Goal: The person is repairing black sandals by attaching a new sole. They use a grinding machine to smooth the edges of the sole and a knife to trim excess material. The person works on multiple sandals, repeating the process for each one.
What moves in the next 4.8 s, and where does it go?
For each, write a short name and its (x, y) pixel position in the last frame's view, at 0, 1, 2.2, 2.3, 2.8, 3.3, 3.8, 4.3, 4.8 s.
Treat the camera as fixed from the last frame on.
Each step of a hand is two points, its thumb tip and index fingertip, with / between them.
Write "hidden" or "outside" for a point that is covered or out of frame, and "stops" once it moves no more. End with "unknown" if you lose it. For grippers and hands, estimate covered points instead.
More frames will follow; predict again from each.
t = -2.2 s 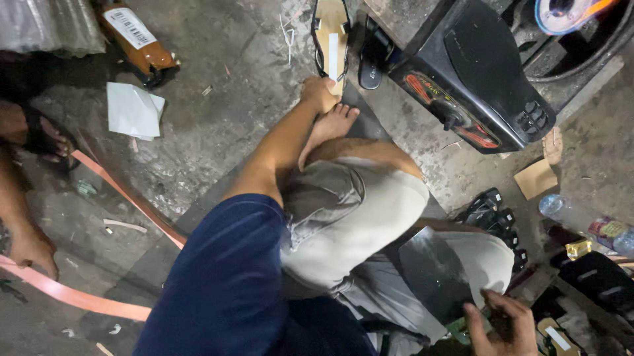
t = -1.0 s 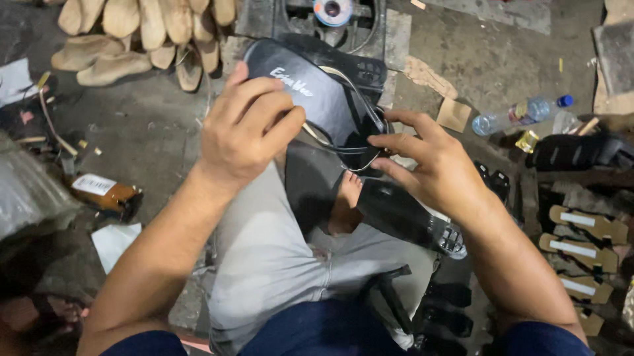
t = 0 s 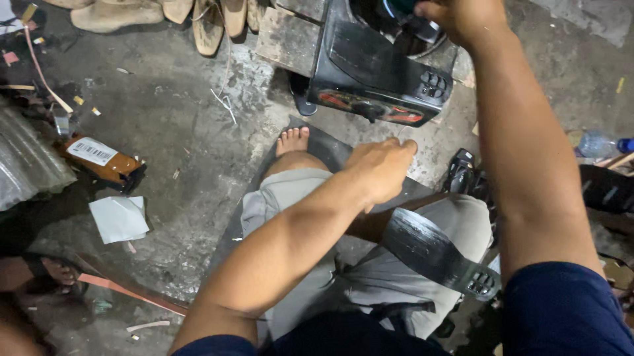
black strapped sandal: (408, 12) (411, 296) outside outside outside outside outside outside (442, 352)
black rubber sole: (436, 253) (436, 256) outside outside outside outside outside outside (421, 350)
left hand: (390, 171)/(403, 157) (426, 248)/(434, 206) outside/(383, 326) outside/(389, 332) outside outside outside outside/(362, 333) outside/(354, 344)
right hand: (420, 13)/(427, 3) (477, 289)/(487, 267) outside outside outside outside outside outside outside

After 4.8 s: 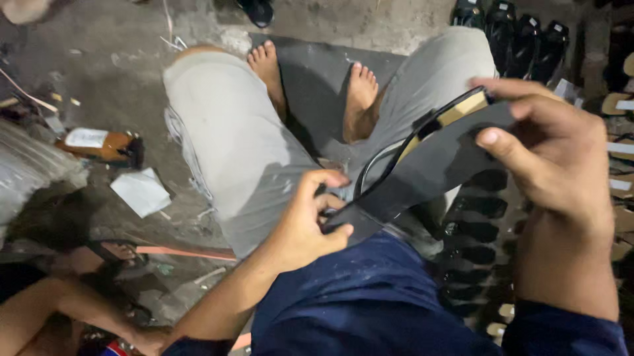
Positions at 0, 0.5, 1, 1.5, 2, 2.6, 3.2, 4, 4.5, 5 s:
black strapped sandal: (421, 138) (404, 125) (396, 146) (399, 174) (389, 168) (392, 170) (378, 159) (387, 155) (396, 156) (461, 173)
black rubber sole: (421, 170) (410, 159) (413, 170) (392, 202) (385, 197) (383, 146) (378, 135) (391, 141) (395, 143) (468, 167)
left hand: (355, 228)/(336, 176) (394, 164)/(365, 130) (393, 184)/(356, 152) (389, 192)/(396, 158) (361, 179)/(359, 160) (375, 170)/(369, 155) (435, 163)/(442, 150) (441, 164)/(432, 155) (434, 165)/(425, 152) (474, 192)/(478, 165)
right hand: (481, 134)/(494, 130) (448, 132)/(456, 113) (461, 127)/(465, 129) (434, 179)/(441, 169) (420, 171)/(416, 153) (434, 174)/(441, 153) (429, 170)/(436, 153) (455, 182)/(449, 162) (459, 173)/(451, 159) (531, 200)/(515, 176)

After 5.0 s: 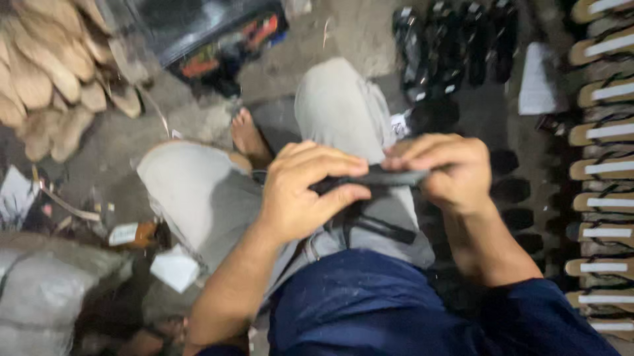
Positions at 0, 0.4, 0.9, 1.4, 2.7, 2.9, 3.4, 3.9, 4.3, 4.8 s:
black strapped sandal: (352, 182) (383, 211) (334, 225) (315, 210) (304, 214) (301, 206) (266, 170) (281, 188) (287, 209) (255, 210)
black rubber sole: (357, 175) (385, 184) (338, 181) (315, 172) (299, 195) (299, 192) hidden hidden hidden (264, 203)
small black hammer: (376, 225) hidden hidden hidden hidden hidden hidden hidden hidden (342, 220)
left hand: (365, 195)/(357, 172) (367, 232)/(359, 211) (335, 254)/(307, 225) (315, 234)/(287, 208) (287, 222)/(282, 197) (287, 215)/(283, 197) (258, 197)/(250, 169) (282, 206)/(273, 189) (263, 204)/(271, 198) (280, 216)/(215, 168)
right hand: (424, 185)/(409, 167) (411, 254)/(402, 214) (349, 246)/(331, 214) (324, 218)/(320, 194) (319, 202)/(320, 191) (323, 201)/(330, 175) (316, 216)/(308, 193) (311, 220)/(312, 207) (327, 239)/(331, 228) (314, 262)/(300, 222)

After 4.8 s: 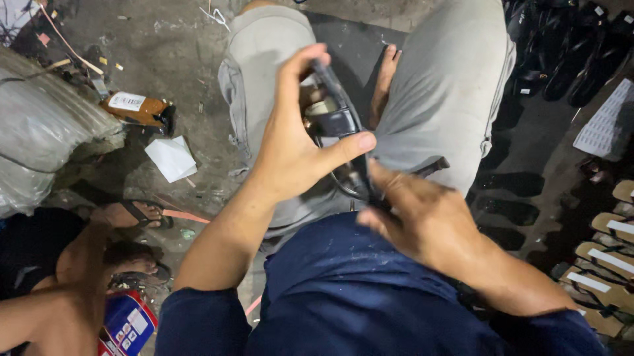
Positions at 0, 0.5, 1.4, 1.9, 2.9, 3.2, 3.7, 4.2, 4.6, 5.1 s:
black strapped sandal: (339, 129) (345, 150) (356, 153) (351, 154) (355, 148) (351, 152) (362, 156) (363, 142) (368, 141) (375, 155)
black rubber sole: (353, 124) (361, 157) (371, 156) (367, 157) (369, 153) (371, 152) (383, 155) (383, 144) (387, 146) (399, 155)
small black hammer: (416, 176) (453, 188) (425, 220) (426, 227) (438, 158) (445, 181) (468, 168) (446, 176) (468, 152) (482, 162)
left hand: (364, 146)/(314, 59) (364, 188)/(342, 75) (355, 216)/(355, 111) (362, 210)/(351, 114) (349, 214)/(351, 84) (363, 184)/(349, 71) (371, 193)/(364, 86) (371, 172)/(359, 65) (378, 157)/(370, 70) (391, 176)/(391, 110)
right hand: (370, 209)/(376, 161) (436, 200)/(446, 163) (388, 237)/(383, 220) (384, 232)/(383, 220) (387, 164)/(390, 151) (396, 190)/(397, 177) (413, 194)/(406, 179) (399, 180)/(404, 171) (417, 164)/(418, 151) (422, 182)/(422, 165)

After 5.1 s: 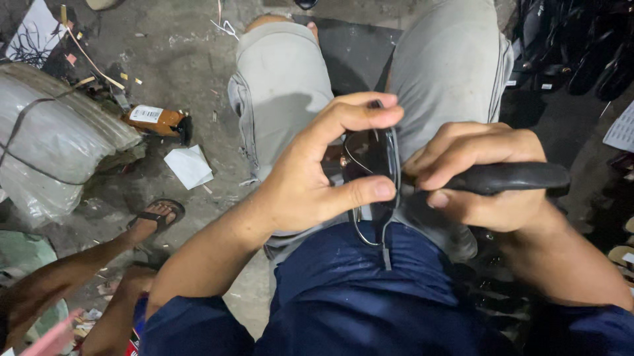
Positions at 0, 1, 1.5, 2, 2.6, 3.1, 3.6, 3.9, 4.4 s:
black strapped sandal: (372, 173) (387, 159) (346, 145) (379, 180) (377, 184) (374, 188) (375, 175) (375, 177) (392, 183)
black rubber sole: (397, 173) (414, 165) hidden hidden (394, 202) (390, 206) (387, 178) (388, 178) (390, 170)
small black hammer: (490, 178) (515, 175) (484, 178) (466, 216) (458, 227) (461, 220) (465, 219) (463, 214) (458, 206)
left hand: (390, 195)/(388, 126) (408, 178)/(417, 152) (381, 188)/(384, 92) (391, 221)/(414, 160) (392, 227)/(413, 189) (391, 229)/(414, 204) (393, 221)/(399, 147) (395, 218)/(398, 137) (401, 198)/(410, 150)
right hand: (427, 198)/(425, 182) (450, 182)/(450, 170) (432, 182)/(445, 165) (416, 223)/(418, 215) (415, 229)/(418, 224) (417, 230)/(417, 221) (428, 225)/(428, 217) (424, 222)/(426, 213) (409, 208)/(415, 170)

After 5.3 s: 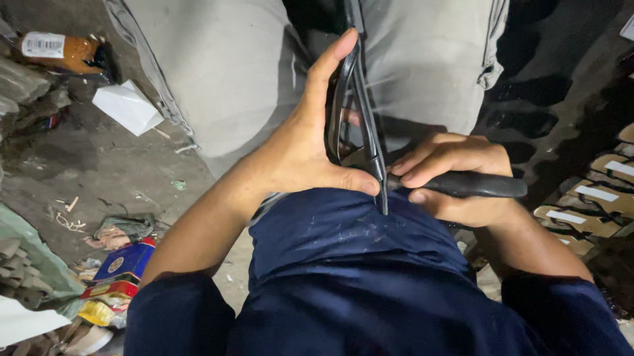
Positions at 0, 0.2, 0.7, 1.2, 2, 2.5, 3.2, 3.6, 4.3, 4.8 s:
black strapped sandal: (355, 109) (360, 110) (362, 110) (371, 123) (358, 157) (369, 165) (266, 98) (281, 107) (291, 105) (302, 105)
black rubber sole: (369, 109) (374, 110) (380, 110) (389, 123) (373, 152) (384, 161) (270, 57) (287, 64) (293, 57) (301, 50)
small black hammer: (461, 184) (467, 179) (478, 184) (488, 201) (477, 182) (500, 172) (428, 163) (420, 144) stops
left hand: (376, 192)/(341, 44) (381, 194)/(347, 47) (374, 189)/(355, 77) (385, 208)/(375, 99) (349, 184)/(356, 58) (351, 179)/(363, 82) (99, 38)/outside (90, 68)/outside (149, 95)/(45, 30) (246, 166)/outside
right hand: (410, 192)/(409, 178) (411, 194)/(405, 180) (428, 202)/(425, 186) (414, 214)/(418, 199) (399, 190)/(402, 178) (410, 183)/(414, 173) (430, 134)/(414, 95) (444, 133)/(483, 94) (462, 117)/(459, 86) (474, 129)/(473, 91)

